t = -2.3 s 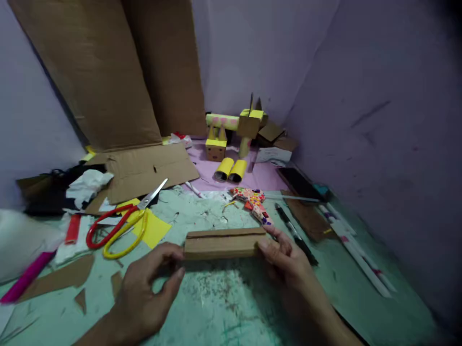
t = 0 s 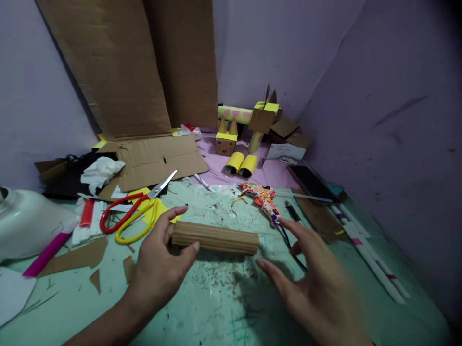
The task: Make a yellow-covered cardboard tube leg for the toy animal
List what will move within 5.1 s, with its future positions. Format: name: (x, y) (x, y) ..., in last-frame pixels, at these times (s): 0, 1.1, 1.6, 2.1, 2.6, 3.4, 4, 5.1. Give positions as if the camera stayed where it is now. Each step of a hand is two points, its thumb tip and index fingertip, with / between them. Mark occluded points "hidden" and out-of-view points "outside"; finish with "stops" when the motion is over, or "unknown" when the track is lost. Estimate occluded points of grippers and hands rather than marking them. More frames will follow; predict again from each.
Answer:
brown cardboard tube: (215, 238) (217, 236) (221, 228) (216, 224) (221, 229) (218, 232) (219, 239) (227, 227)
left hand: (202, 240)/(187, 210) (207, 238)/(188, 211) (205, 232)/(182, 210) (202, 229)/(179, 208) (207, 237)/(185, 213) (202, 238)/(184, 222) (208, 242)/(187, 227) (193, 225)/(178, 210)
right hand: (259, 255)/(273, 219) (231, 246)/(229, 212) (267, 239)/(265, 206) (257, 239)/(263, 197) (243, 241)/(247, 210) (234, 243)/(242, 207) (232, 249)/(243, 216) (271, 229)/(272, 207)

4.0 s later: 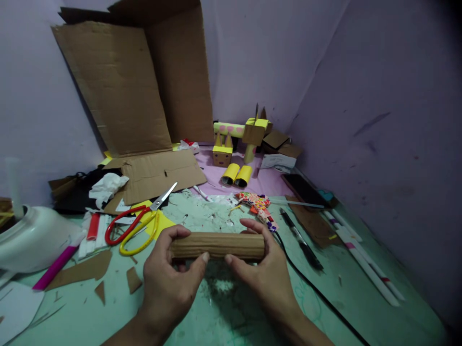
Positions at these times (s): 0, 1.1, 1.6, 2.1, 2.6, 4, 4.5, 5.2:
brown cardboard tube: (217, 246) (224, 235) (223, 239) (227, 233) (227, 225) (221, 221) (239, 224) (228, 234)
left hand: (207, 250)/(187, 236) (193, 234)/(179, 220) (192, 236)/(175, 222) (199, 256)/(208, 236) (222, 248)/(221, 211) (228, 257)/(230, 225) (237, 259)/(237, 246) (229, 243)/(233, 260)
right hand: (229, 256)/(239, 224) (263, 236)/(265, 215) (259, 238)/(267, 222) (222, 249)/(215, 218) (220, 252)/(213, 217) (229, 240)/(222, 205) (237, 216)/(229, 208) (222, 219)/(218, 224)

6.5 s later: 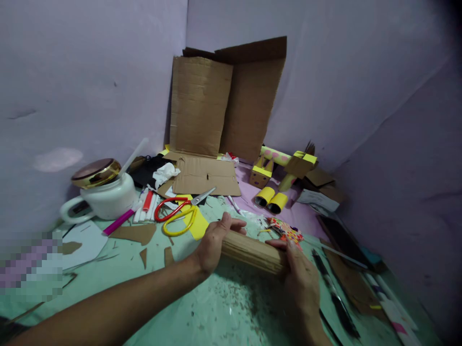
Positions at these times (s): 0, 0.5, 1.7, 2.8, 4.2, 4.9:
brown cardboard tube: (253, 253) (256, 243) (277, 275) (268, 263) (249, 250) (276, 244)
left hand: (233, 208)/(247, 225) (233, 215)/(238, 231) (265, 287)/(259, 292) (260, 260)/(267, 233) (248, 232)/(243, 242) (255, 246)/(238, 247)
right hand: (288, 240)/(269, 244) (298, 240)/(283, 228) (268, 285)/(272, 256) (295, 285)/(247, 260) (246, 270)/(249, 273) (302, 238)/(294, 225)

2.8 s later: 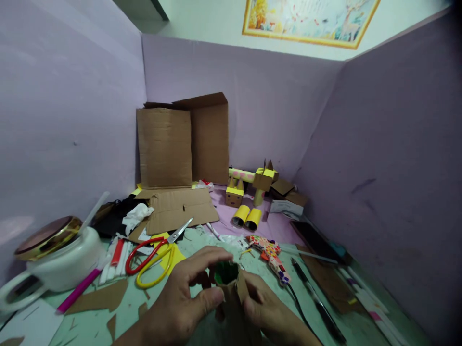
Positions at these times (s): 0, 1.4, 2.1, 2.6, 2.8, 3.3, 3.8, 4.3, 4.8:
brown cardboard tube: (232, 293) (220, 283) (246, 268) (250, 292) (248, 294) (245, 300) (247, 295) (262, 310) (272, 319)
red and yellow handled scissors: (162, 251) (162, 251) (162, 251) (162, 251) (162, 251) (162, 251) (162, 251) (167, 244) (177, 257)
left hand: (226, 292)/(232, 260) (215, 264)/(214, 276) (228, 276)/(214, 282) (245, 299)/(235, 310) (240, 294)/(229, 313) (237, 298)/(231, 318) (243, 303)/(236, 322) (161, 260)/(170, 243) (185, 254)/(191, 244)
right hand: (248, 310)/(216, 297) (217, 308)/(226, 309) (262, 257)/(259, 244) (249, 279)/(254, 279) (250, 276)/(246, 276) (256, 277)/(234, 278) (246, 286)/(240, 293) (250, 290)/(254, 305) (261, 305)/(264, 318)

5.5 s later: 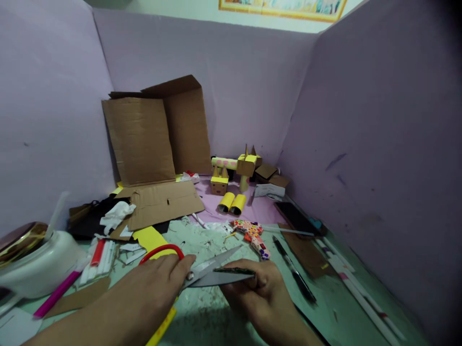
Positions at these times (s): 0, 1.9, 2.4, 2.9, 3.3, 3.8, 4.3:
brown cardboard tube: (234, 290) (239, 281) (231, 283) (228, 298) (225, 296) (229, 292) (229, 292)
red and yellow handled scissors: (182, 281) hidden (192, 260) (205, 274) (199, 267) (191, 258) (193, 259)
right hand: (224, 286)/(219, 292) (227, 272)/(232, 271) (215, 283)/(232, 283) (229, 272)/(222, 278) (226, 271)/(222, 277) (223, 274)/(231, 287) (222, 273)/(223, 284)

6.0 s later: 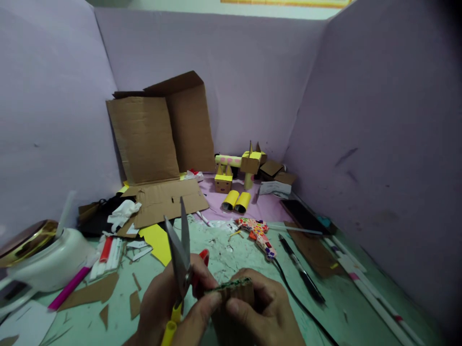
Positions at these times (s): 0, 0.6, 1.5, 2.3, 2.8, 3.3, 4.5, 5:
brown cardboard tube: (232, 308) (251, 294) (251, 308) (252, 305) (248, 283) (242, 290) (225, 256) (220, 253)
red and yellow handled scissors: (182, 288) (186, 300) (188, 298) (189, 297) (184, 274) (175, 246) (175, 238) (175, 238)
left hand: (213, 289)/(208, 287) (187, 292)/(213, 265) (167, 294)/(199, 270) (158, 292)/(196, 274) (178, 274)/(184, 280) (185, 241)/(179, 236) (215, 284)/(219, 247) (209, 279)/(220, 258)
right hand: (224, 303)/(234, 309) (238, 284)/(233, 288) (242, 298)/(226, 296) (237, 297)/(236, 315) (236, 276)/(240, 290) (234, 252)/(236, 257) (227, 278)/(223, 229) (226, 265)/(227, 230)

